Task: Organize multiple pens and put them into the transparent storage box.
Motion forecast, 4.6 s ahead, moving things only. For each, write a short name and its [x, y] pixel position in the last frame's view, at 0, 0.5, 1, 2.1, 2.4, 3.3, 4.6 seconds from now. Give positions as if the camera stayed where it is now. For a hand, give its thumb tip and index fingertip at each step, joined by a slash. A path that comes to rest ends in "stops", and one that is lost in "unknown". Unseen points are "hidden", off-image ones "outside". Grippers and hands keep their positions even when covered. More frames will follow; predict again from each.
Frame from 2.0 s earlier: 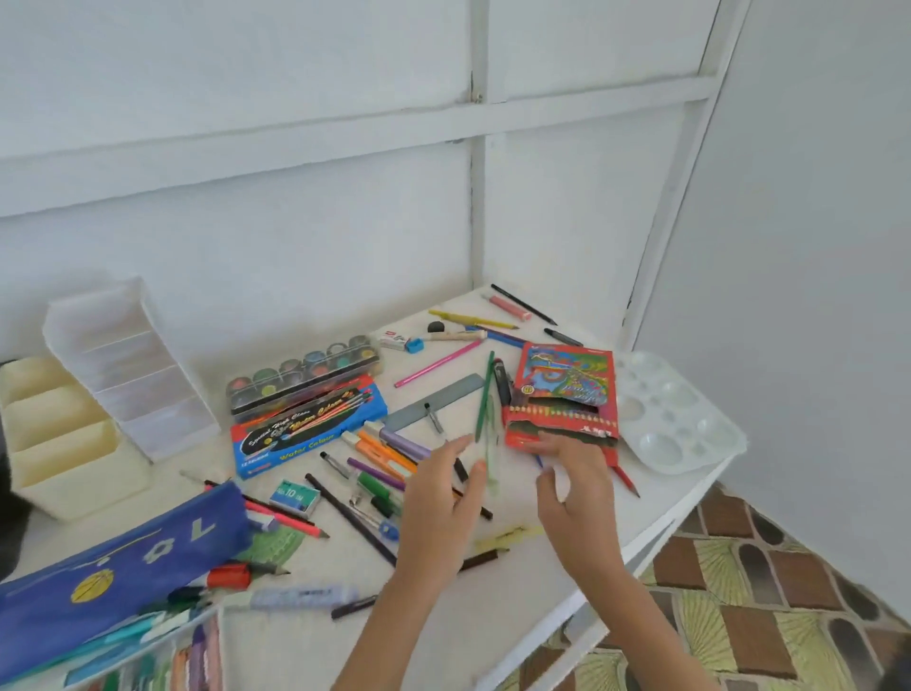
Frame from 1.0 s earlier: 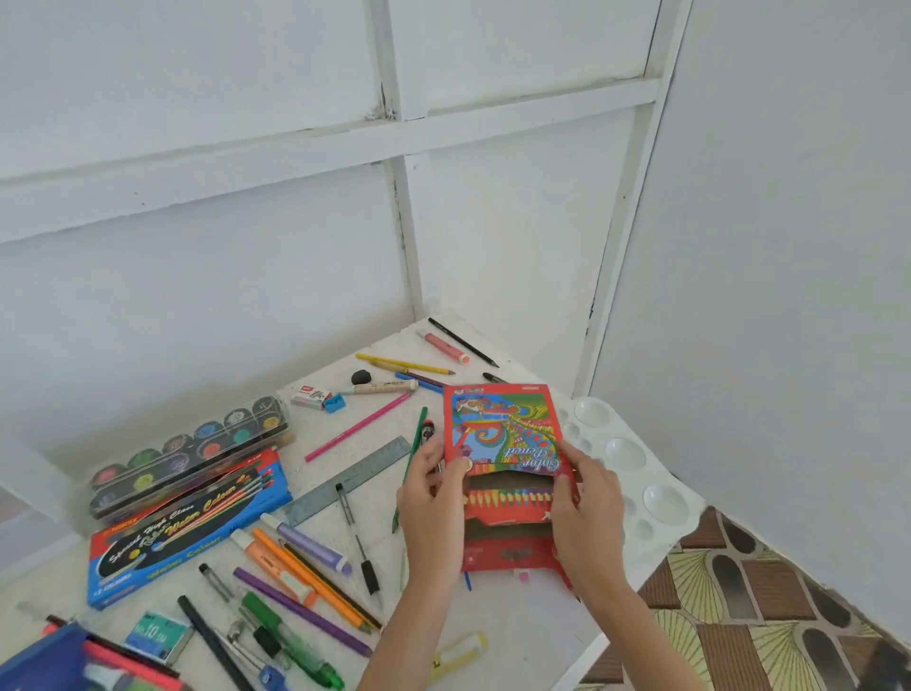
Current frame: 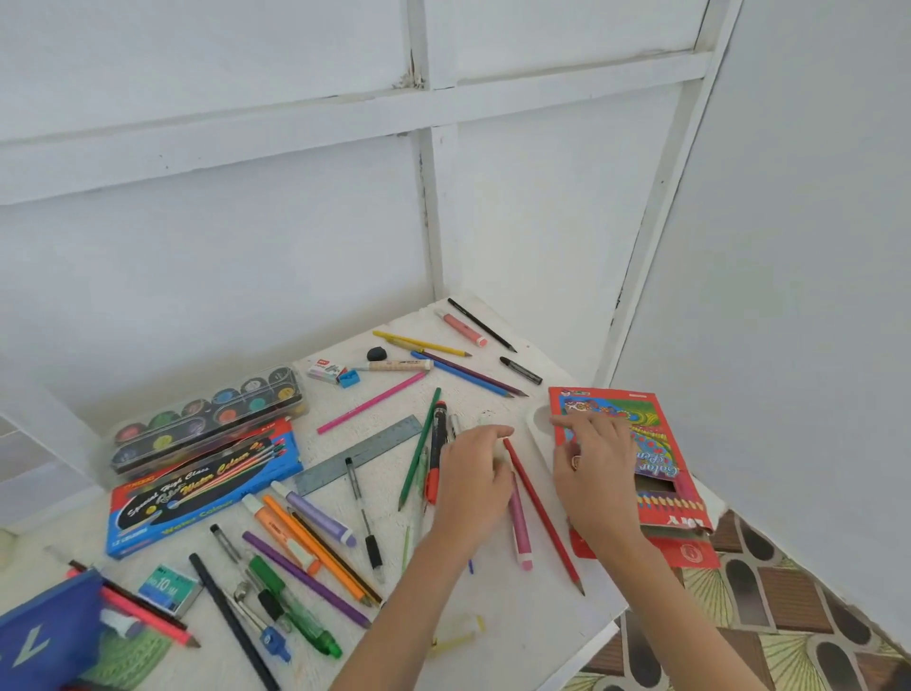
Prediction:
red colored pencil box: [633, 470] [610, 453] stops
white oil pastel: [455, 425] [464, 392] [472, 361] outside outside outside hidden
black oil pastel: [521, 370] [521, 370] [513, 364] [176, 690] outside outside hidden
left hand: [496, 450]/[512, 419] [442, 491]/[464, 469] [471, 370]/[474, 363] outside outside outside outside
right hand: [568, 449]/[555, 424] [523, 401]/[500, 390] [525, 363]/[514, 348] outside/[166, 636] outside outside outside

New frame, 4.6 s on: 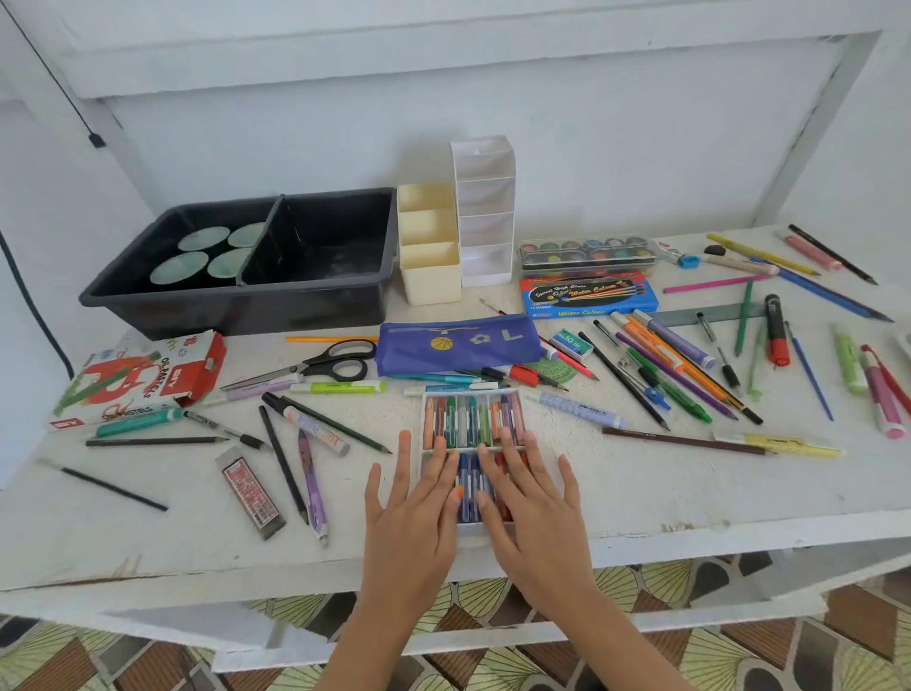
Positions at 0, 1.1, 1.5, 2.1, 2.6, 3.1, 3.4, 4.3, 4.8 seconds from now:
yellow oil pastel: [737, 249] [737, 249] [737, 249] [732, 245] [756, 229] [666, 289] [537, 382] [431, 488] [425, 493]
left hand: [449, 484]/[454, 459] [687, 353]/[677, 332] [737, 292]/[711, 270] [747, 291]/[713, 268] [736, 280]/[712, 263] [600, 296]/[605, 272] [482, 400]/[486, 375] [488, 527]/[399, 422] [476, 517]/[416, 430]
right hand: [483, 489]/[486, 446] [735, 392]/[708, 371] [834, 297]/[807, 288] [745, 246]/[752, 255] [762, 228]/[754, 239] [669, 290]/[667, 265] [539, 375]/[538, 354] [425, 480]/[429, 448] [422, 490]/[422, 476]

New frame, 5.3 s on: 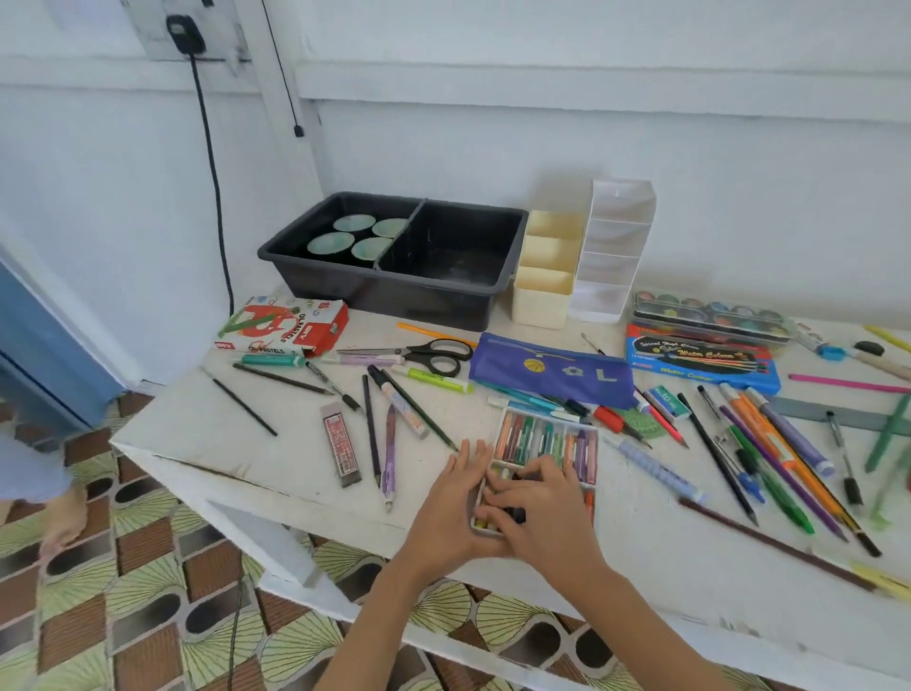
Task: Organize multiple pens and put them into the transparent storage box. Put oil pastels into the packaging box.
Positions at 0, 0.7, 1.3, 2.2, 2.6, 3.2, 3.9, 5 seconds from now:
white tray of oil pastels: [541, 470] [541, 470] [541, 470] [541, 470] [541, 470] [541, 470] [542, 478] [540, 512]
oil pastels packaging box: [283, 325] [283, 325] [299, 337] [357, 337] [457, 368] [501, 411] [407, 405] [387, 451]
left hand: [529, 538]/[494, 437] [335, 405]/[348, 379] [248, 319]/[228, 309] [286, 308]/[287, 318] [387, 344]/[370, 320] [523, 474]/[541, 368] [437, 458]/[445, 361] [388, 510]/[431, 426]
right hand: [480, 519]/[480, 507] [384, 400]/[381, 406] [321, 326]/[326, 323] [367, 330]/[367, 322] [497, 350]/[504, 353] [563, 405]/[576, 396] [565, 446]/[554, 427] [528, 566]/[486, 452]

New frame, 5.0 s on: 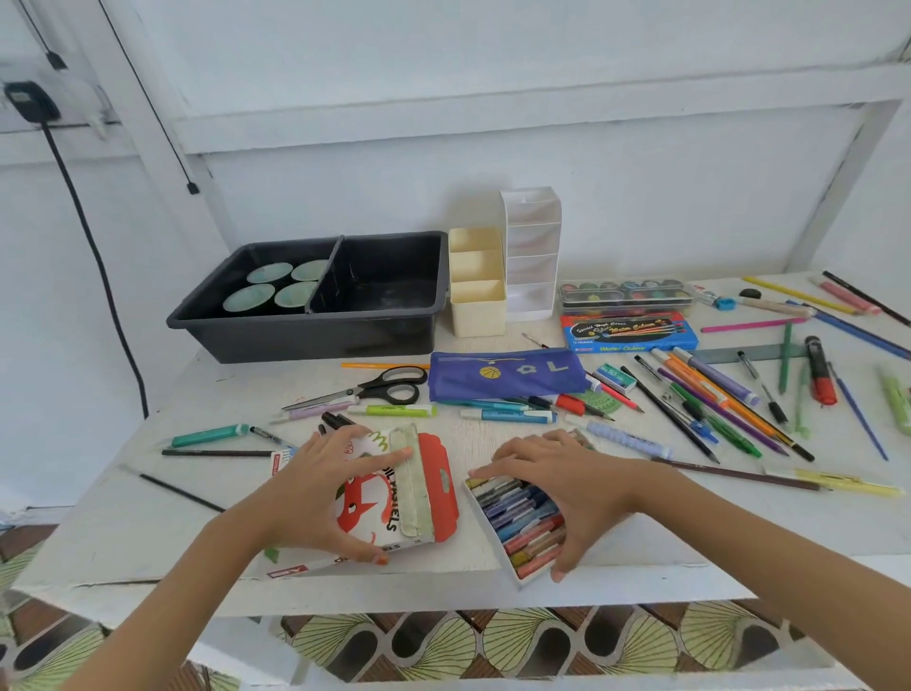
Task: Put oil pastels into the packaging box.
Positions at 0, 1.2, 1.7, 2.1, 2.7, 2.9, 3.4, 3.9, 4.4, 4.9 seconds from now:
white tray of oil pastels: [538, 510] [524, 486] hidden hidden hidden hidden hidden hidden hidden hidden
oil pastels packaging box: [363, 499] [409, 507] [445, 482] [474, 428] [536, 403] [538, 400] [537, 396] [409, 409] [171, 593] [164, 547]
left hand: [387, 557]/[409, 457] [447, 557]/[470, 466] [495, 530]/[503, 432] [526, 457]/[485, 357] [494, 342]/[492, 338] [496, 347]/[501, 339] [497, 411]/[481, 374] [355, 458]/[320, 417] [97, 644]/[35, 639] [80, 576]/[37, 563]
right hand: [541, 568]/[472, 467] [573, 471]/[589, 450] [510, 457]/[516, 414] [506, 435]/[536, 376] [602, 348]/[591, 336] [601, 355]/[588, 339] [584, 440]/[607, 401] [452, 449]/[454, 399] [187, 645]/[177, 559] [105, 601]/[148, 531]

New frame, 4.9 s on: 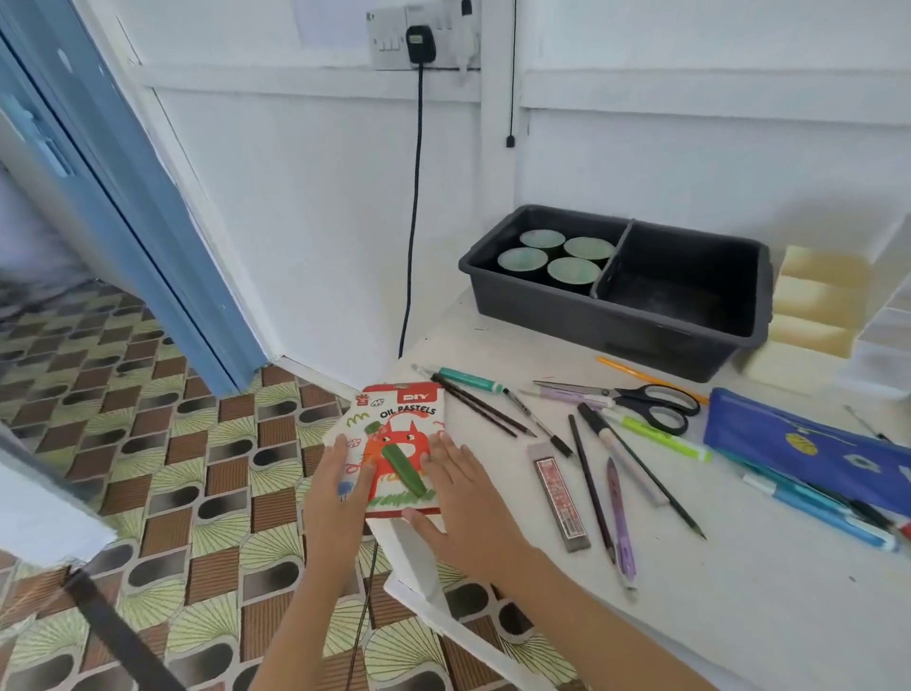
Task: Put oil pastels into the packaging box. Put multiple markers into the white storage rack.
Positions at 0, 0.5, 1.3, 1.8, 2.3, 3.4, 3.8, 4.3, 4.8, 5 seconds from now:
oil pastels packaging box: [394, 449] [414, 423] [406, 392] stops
lime green marker: [660, 437] [660, 437] [660, 437] [627, 420] [785, 423] outside outside outside outside outside
blue marker: [818, 511] [818, 511] [818, 511] [818, 511] [811, 513] outside outside outside outside outside
left hand: [372, 460]/[345, 432] [399, 445]/[390, 428] [550, 409]/[563, 396] [688, 464]/[701, 458] [812, 431]/[815, 416] outside outside outside outside outside
right hand: [400, 499]/[419, 447] [388, 460]/[415, 458] [599, 436]/[589, 419] [832, 527]/[834, 498] [859, 556]/[876, 541] outside outside outside outside outside

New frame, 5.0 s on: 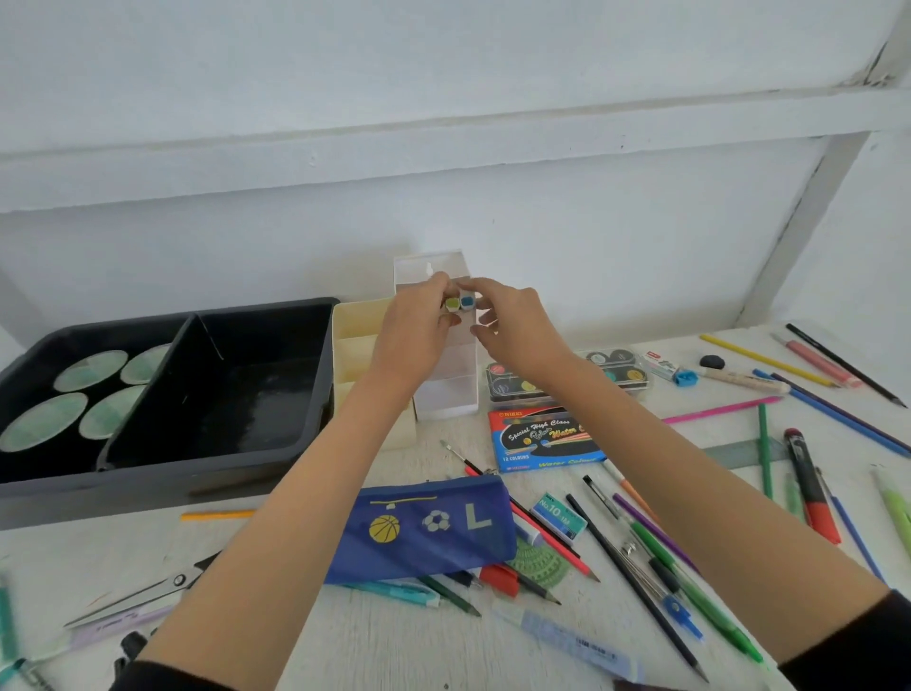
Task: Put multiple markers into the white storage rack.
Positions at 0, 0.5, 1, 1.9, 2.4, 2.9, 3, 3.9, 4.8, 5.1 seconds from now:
purple marker: [686, 501] [686, 501] [686, 501] [594, 479] [472, 310] [444, 295] [443, 299] [441, 305] stops
pale lavender-blue marker: [572, 643] [572, 643] [572, 643] [528, 490] [390, 300] [390, 270] [395, 275] [424, 306] stops
left hand: [454, 315]/[454, 298] [475, 451]/[483, 428] [509, 548]/[525, 539] [535, 485]/[553, 470] [400, 299]/[395, 281] [400, 275]/[392, 256] [402, 280]/[399, 263] [432, 310]/[424, 305] [472, 388]/[480, 368] [603, 527]/[611, 501]
right hand: [480, 324]/[455, 282] [525, 490]/[515, 476] [547, 532]/[556, 523] [623, 452]/[617, 431] [477, 306]/[490, 297] [438, 309]/[440, 296] [435, 308]/[433, 297] [467, 309]/[452, 284] [521, 371]/[513, 338] [653, 478]/[644, 474]

